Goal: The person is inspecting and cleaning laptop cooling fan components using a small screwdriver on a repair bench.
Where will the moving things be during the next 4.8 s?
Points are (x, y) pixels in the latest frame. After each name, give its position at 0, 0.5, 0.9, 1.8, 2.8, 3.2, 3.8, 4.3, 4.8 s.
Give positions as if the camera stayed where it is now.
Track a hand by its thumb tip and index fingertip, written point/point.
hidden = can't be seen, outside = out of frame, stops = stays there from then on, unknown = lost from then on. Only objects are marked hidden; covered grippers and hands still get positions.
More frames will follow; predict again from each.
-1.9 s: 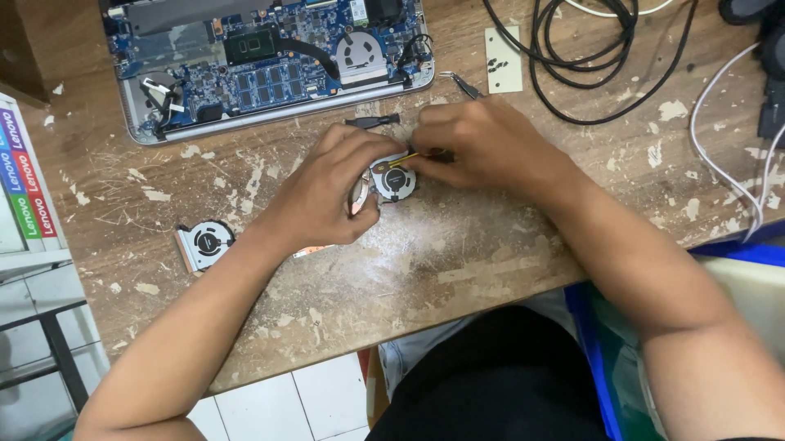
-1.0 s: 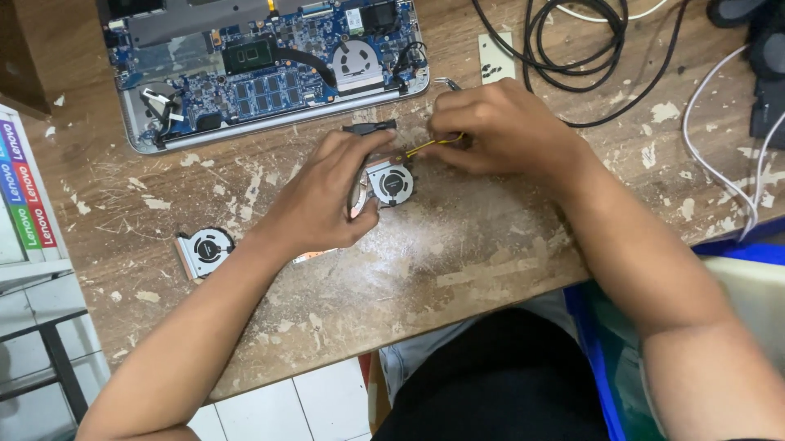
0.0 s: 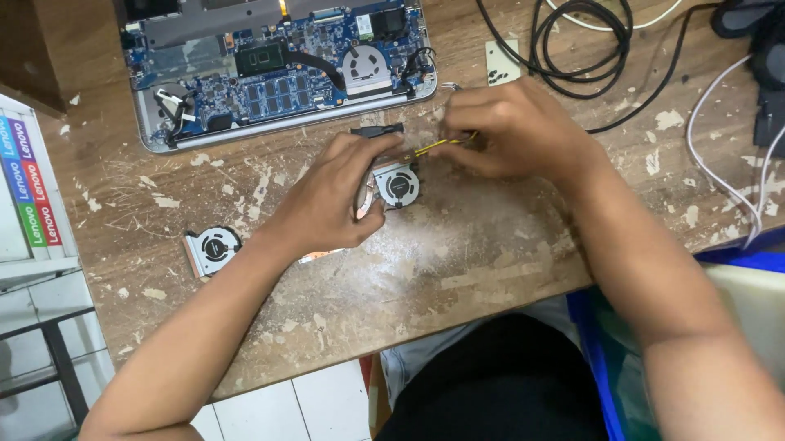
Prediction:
small yellow-handled brush: (434, 145) (430, 149) (426, 149) (403, 157) (393, 163) (409, 154) (432, 148) (413, 156) (387, 167)
left hand: (379, 206)/(397, 141) (378, 202)/(396, 142) (395, 207)/(396, 141) (388, 207)/(394, 141) stops
right hand: (436, 148)/(455, 150) (436, 145)/(455, 151) (431, 150)/(450, 149) (406, 158)/(426, 159) (401, 164)/(418, 165) (415, 154)/(432, 157) (440, 149)/(458, 149) (424, 155)/(441, 157) (394, 169)/(408, 169)

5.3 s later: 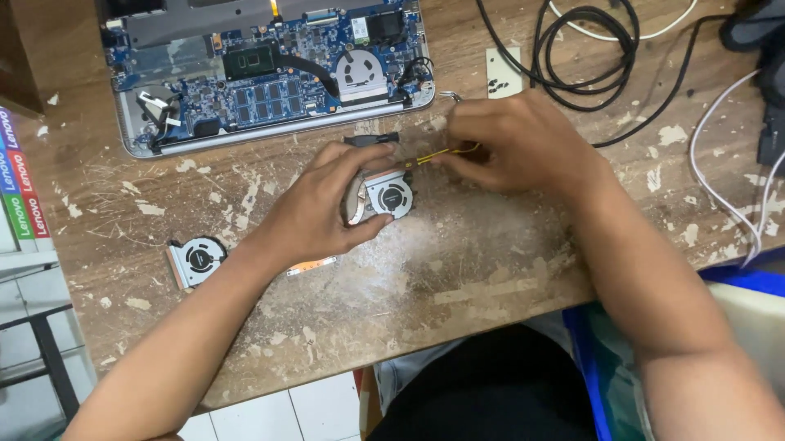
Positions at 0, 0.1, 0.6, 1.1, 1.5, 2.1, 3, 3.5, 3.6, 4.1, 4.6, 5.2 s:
small yellow-handled brush: (432, 156) (435, 156) (440, 169) (425, 172) (406, 179) (388, 182) (418, 176) (389, 184) (386, 186) (432, 175) (409, 183) (386, 190)
right hand: (445, 162)/(461, 158) (444, 162)/(458, 156) (463, 167)/(455, 164) (447, 169)/(442, 174) (423, 178)/(427, 185) (406, 179)/(405, 184) (439, 174)/(441, 179) (408, 185)/(409, 188) (400, 184)/(403, 191) (443, 173)/(456, 175) (423, 185)/(428, 189) (400, 189)/(408, 191)

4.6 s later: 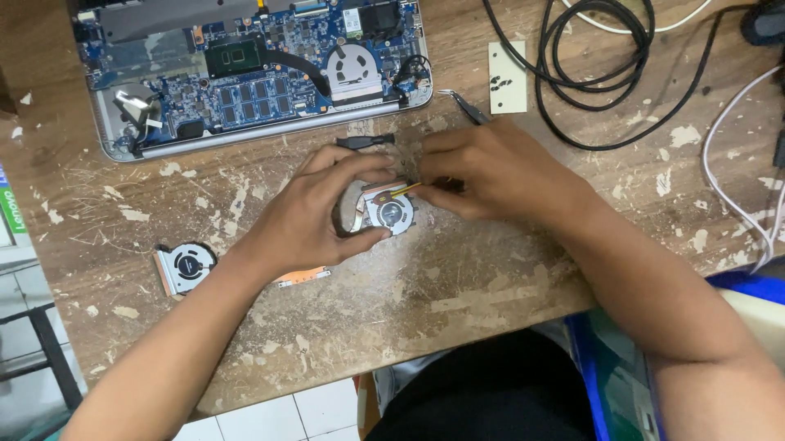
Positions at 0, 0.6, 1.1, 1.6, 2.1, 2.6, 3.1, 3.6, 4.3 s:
small yellow-handled brush: (406, 189) (381, 197) (428, 178) (417, 180) (390, 191) (380, 196) (412, 183) (449, 156) (455, 141)
left hand: (381, 234)/(389, 163) (380, 237)/(387, 168) (381, 233)/(390, 164) (382, 234)/(391, 164) (381, 237)/(391, 169) (380, 235)/(387, 168) (380, 234)/(389, 166) (385, 236)/(389, 172) (394, 236)/(371, 171)
right hand: (420, 191)/(426, 195) (396, 196)/(404, 198) (434, 181)/(450, 179) (429, 181)/(444, 187) (399, 198)/(409, 203) (393, 196)/(399, 203) (421, 184)/(435, 186) (459, 154)/(480, 155) (454, 146)/(484, 149)

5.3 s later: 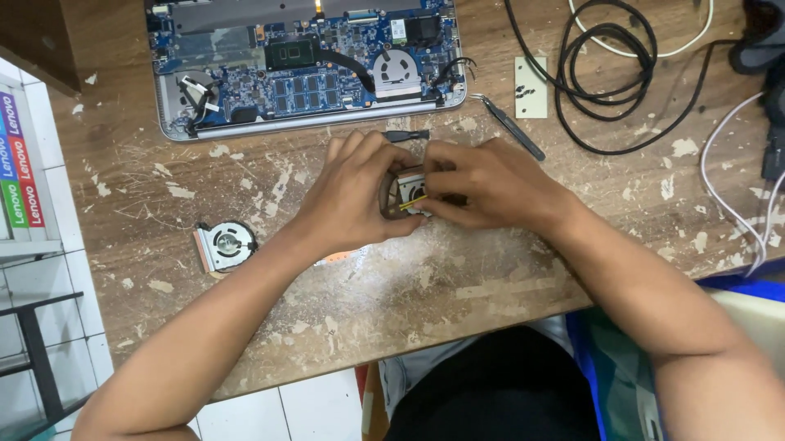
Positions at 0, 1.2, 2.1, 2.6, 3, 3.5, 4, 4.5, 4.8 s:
dual-fan laptop heatsink assembly: (412, 191) (417, 195) (424, 188) (454, 220) (441, 212) (436, 199) (431, 193) (424, 186) (422, 186)
small yellow-handled brush: (415, 202) (433, 174) (468, 129) (444, 163) (435, 166) (446, 156) (451, 156) (449, 146) (451, 166)
left hand: (420, 224)/(411, 167) (403, 220)/(412, 162) (399, 201)/(413, 161) (427, 228)/(448, 236) (415, 217)/(434, 219) (411, 218)/(425, 198) (422, 227)/(420, 189) (419, 222)/(410, 180) (416, 219)/(408, 180)
right hand: (423, 202)/(441, 205) (435, 178)/(452, 169) (468, 132)/(495, 135) (452, 169)/(462, 164) (446, 172)/(456, 168) (461, 168)/(470, 158) (459, 170)/(470, 162) (461, 158)/(466, 156) (463, 171)/(467, 174)

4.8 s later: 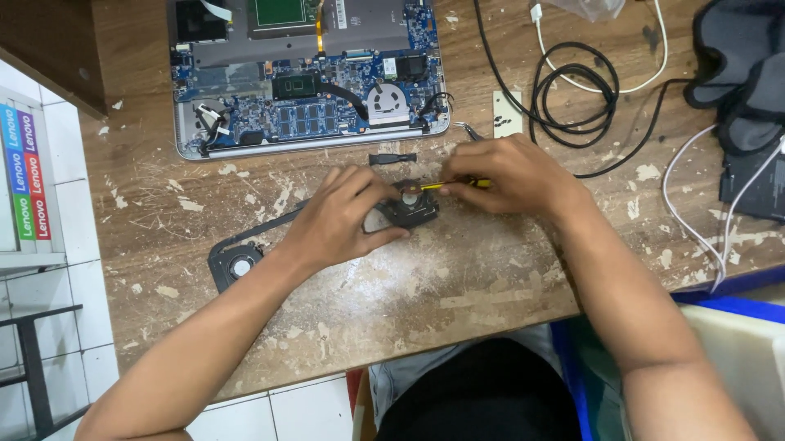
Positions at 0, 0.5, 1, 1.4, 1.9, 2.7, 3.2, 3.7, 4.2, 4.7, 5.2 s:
dual-fan laptop heatsink assembly: (411, 203) (404, 209) (398, 211) (397, 210) (398, 211) (398, 209) (397, 210) (409, 226) (420, 226) (425, 225) (433, 234)
small yellow-handled brush: (437, 186) (434, 190) (426, 190) (426, 188) (415, 193) (417, 186) (435, 172) (431, 180) (439, 175) (429, 225) (421, 217)
left hand: (405, 233)/(398, 198) (406, 240)/(400, 195) (406, 244)/(405, 187) (414, 247)/(406, 183) (408, 243)/(405, 185) (408, 240)/(405, 176) (401, 241)/(404, 172) (412, 253)/(412, 182) (373, 244)/(375, 195) (344, 229)/(335, 200) (356, 226)/(350, 196)
right hand: (447, 191)/(451, 193) (447, 192)/(448, 194) (439, 192)/(440, 190) (438, 192)/(435, 184) (425, 194)/(436, 191) (428, 188)/(439, 187) (447, 179)/(452, 174) (445, 184)/(450, 182) (456, 177)/(457, 175) (443, 221)/(448, 222) (436, 215)/(439, 217)

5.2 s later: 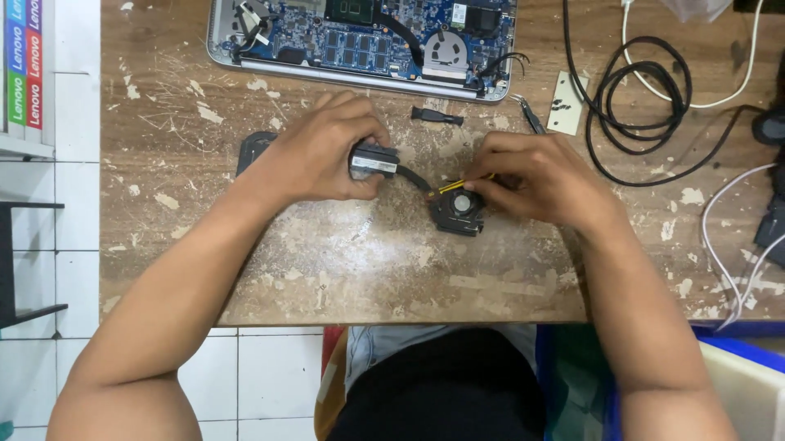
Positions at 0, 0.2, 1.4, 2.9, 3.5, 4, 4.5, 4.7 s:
small yellow-handled brush: (454, 186) (441, 172) (455, 178) (434, 178) (439, 176) (434, 171) (429, 168) (438, 165)
right hand: (470, 188)/(473, 190) (455, 174)/(459, 177) (471, 183)/(471, 179) (445, 183)/(450, 185) (452, 182)/(458, 186) (450, 178)/(457, 183) (443, 175)/(450, 178) (451, 171)/(455, 172)

